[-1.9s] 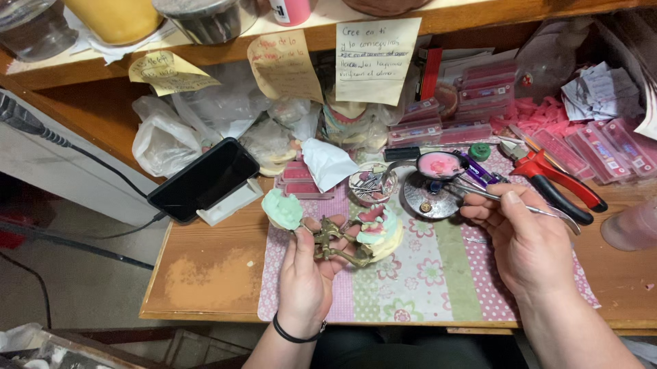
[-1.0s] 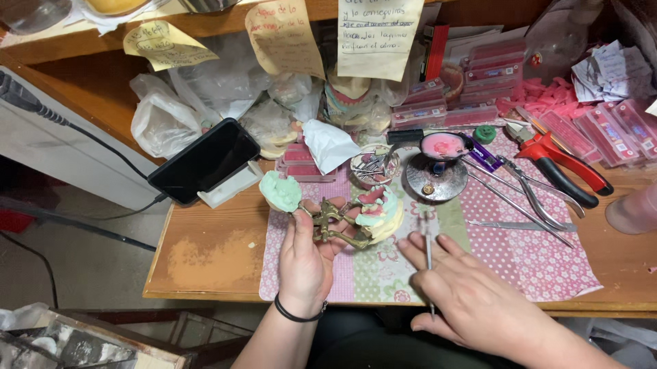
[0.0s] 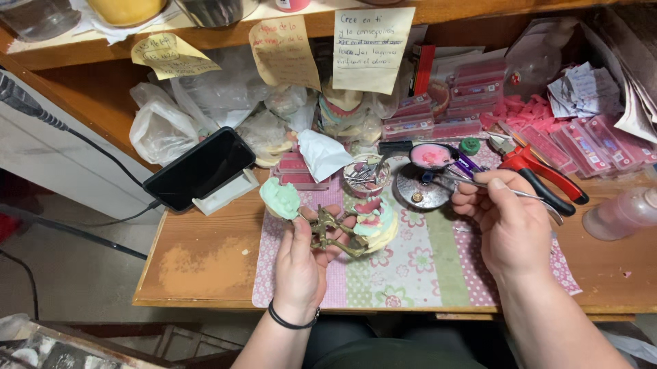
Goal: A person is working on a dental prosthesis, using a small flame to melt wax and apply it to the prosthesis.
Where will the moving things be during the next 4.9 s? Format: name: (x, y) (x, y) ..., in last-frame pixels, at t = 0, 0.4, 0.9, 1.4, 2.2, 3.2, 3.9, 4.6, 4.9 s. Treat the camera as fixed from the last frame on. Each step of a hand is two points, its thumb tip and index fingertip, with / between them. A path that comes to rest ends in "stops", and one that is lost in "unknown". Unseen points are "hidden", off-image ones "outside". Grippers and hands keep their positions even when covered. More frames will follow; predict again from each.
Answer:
slim metal wax spatula: (491, 188) (492, 187) (494, 186) (494, 186) (501, 177) (504, 179) (450, 233) (452, 237) (446, 247)
right hand: (492, 180)/(480, 180) (503, 176)/(478, 176) (497, 178)/(483, 177) (501, 178)/(483, 178) (513, 169)/(498, 170) (515, 171)/(498, 173) (461, 236)/(445, 232) (461, 242)/(446, 235) (455, 257)/(438, 246)

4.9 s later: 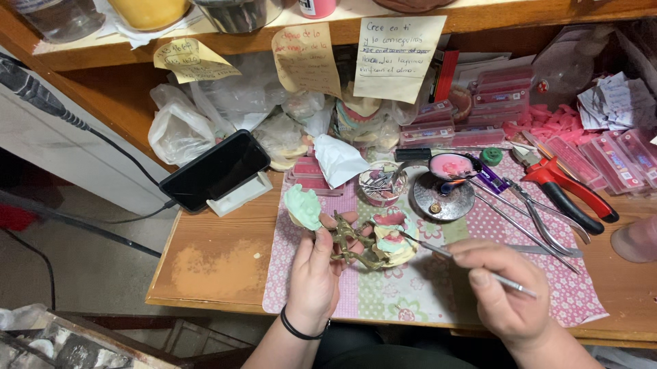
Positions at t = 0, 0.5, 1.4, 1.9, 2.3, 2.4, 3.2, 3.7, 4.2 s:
slim metal wax spatula: (467, 263) (457, 282) (507, 208) (494, 268) (477, 280) (476, 281) (476, 281) (471, 286) (471, 287)
right hand: (477, 275)/(459, 262) (456, 305)/(443, 282) (516, 207)/(498, 198) (506, 277)/(486, 265) (484, 289)/(464, 276) (480, 290)/(464, 278) (482, 293)/(464, 279) (474, 298)/(458, 281) (475, 303)/(458, 283)

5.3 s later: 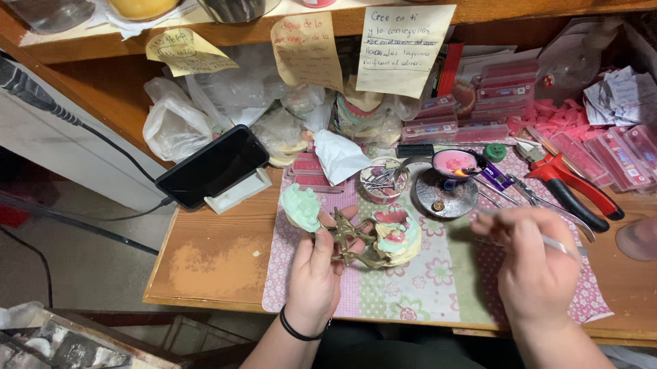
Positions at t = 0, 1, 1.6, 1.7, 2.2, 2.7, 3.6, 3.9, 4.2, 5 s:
slim metal wax spatula: (518, 231) (533, 226) (454, 291) (452, 292) (457, 294) (457, 293) (541, 194) (525, 235) (459, 296) (453, 304)
left hand: (323, 231)/(335, 213) (322, 231)/(333, 221) (322, 232)/(333, 215) (322, 231)/(334, 215) (321, 230)/(334, 209) (320, 231)/(332, 216) (325, 232)/(334, 223) (329, 237)/(336, 222) (332, 243)/(336, 229) (336, 249)/(338, 222)
right hand: (519, 218)/(502, 220) (539, 225)/(524, 223) (455, 307)/(442, 289) (452, 311)/(441, 290) (457, 311)/(444, 293) (458, 310)/(443, 290) (561, 185)/(537, 186) (538, 229)/(515, 235) (465, 312)/(444, 292) (461, 319)/(438, 302)

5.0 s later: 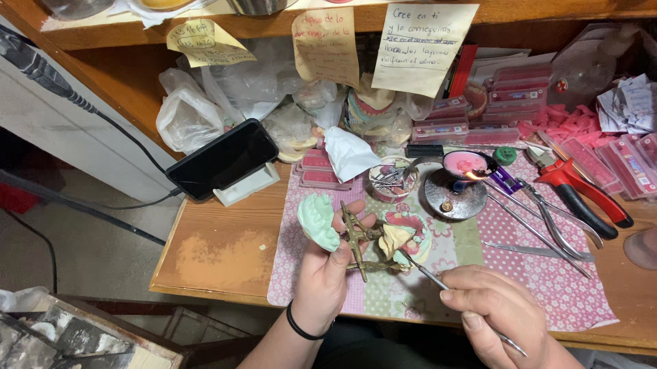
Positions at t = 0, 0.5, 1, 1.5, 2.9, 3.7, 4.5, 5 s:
slim metal wax spatula: (462, 301) (535, 214) (529, 208) (526, 209) (469, 287) (462, 291) (478, 295) (468, 294)
right hand: (470, 317)/(447, 300) (549, 201)/(512, 201) (534, 201)/(512, 196) (530, 208)/(514, 198) (476, 300)/(453, 277) (472, 304)/(449, 281) (491, 307)/(465, 286) (476, 305)/(453, 279)

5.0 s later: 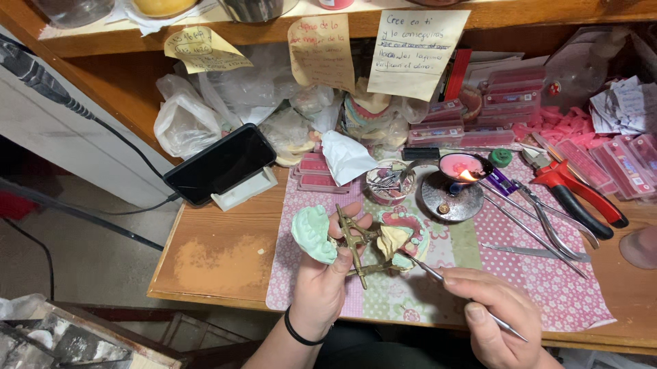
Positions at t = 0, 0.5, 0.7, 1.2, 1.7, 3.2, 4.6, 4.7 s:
slim metal wax spatula: (465, 297) (476, 298) (476, 295) (531, 245) (515, 229) (516, 238) stops
left hand: (347, 249)/(348, 214) (345, 247)/(345, 219) (345, 248)/(345, 217) (355, 241)/(352, 208) (353, 231)/(356, 209) (355, 227)/(347, 186) (262, 248)/(257, 252) (255, 248)/(254, 249)
right hand: (474, 308)/(451, 283) (484, 309)/(462, 289) (483, 308)/(465, 288) (541, 292)/(524, 231) (521, 238)/(509, 226) (394, 293)/(413, 215) (390, 288)/(412, 208) (390, 288)/(411, 207)

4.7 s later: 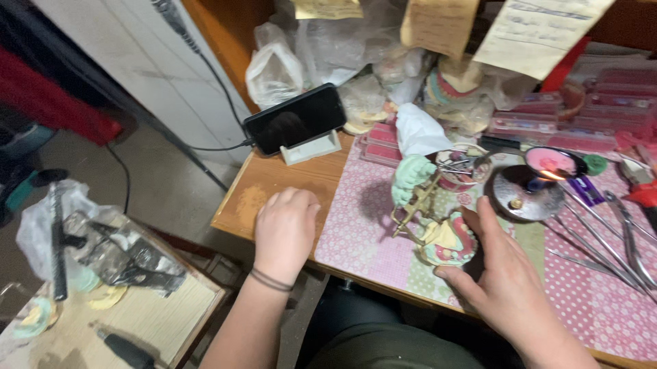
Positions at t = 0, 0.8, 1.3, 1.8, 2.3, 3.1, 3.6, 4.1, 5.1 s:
left hand: (314, 207)/(313, 208) (430, 257)/(435, 253) (429, 256)/(435, 254) (429, 258)/(433, 256) (436, 259)/(440, 252) (434, 258)/(437, 256) (408, 226)/(363, 166) (427, 203)/(418, 164) (424, 206)/(416, 167)
right hand: (441, 274)/(483, 199) (441, 274)/(485, 204) (441, 275)/(484, 205) (441, 276)/(483, 206) (444, 274)/(481, 207) (440, 274)/(480, 204) (441, 275)/(463, 218) (454, 261)/(446, 249) (450, 259)/(448, 256)

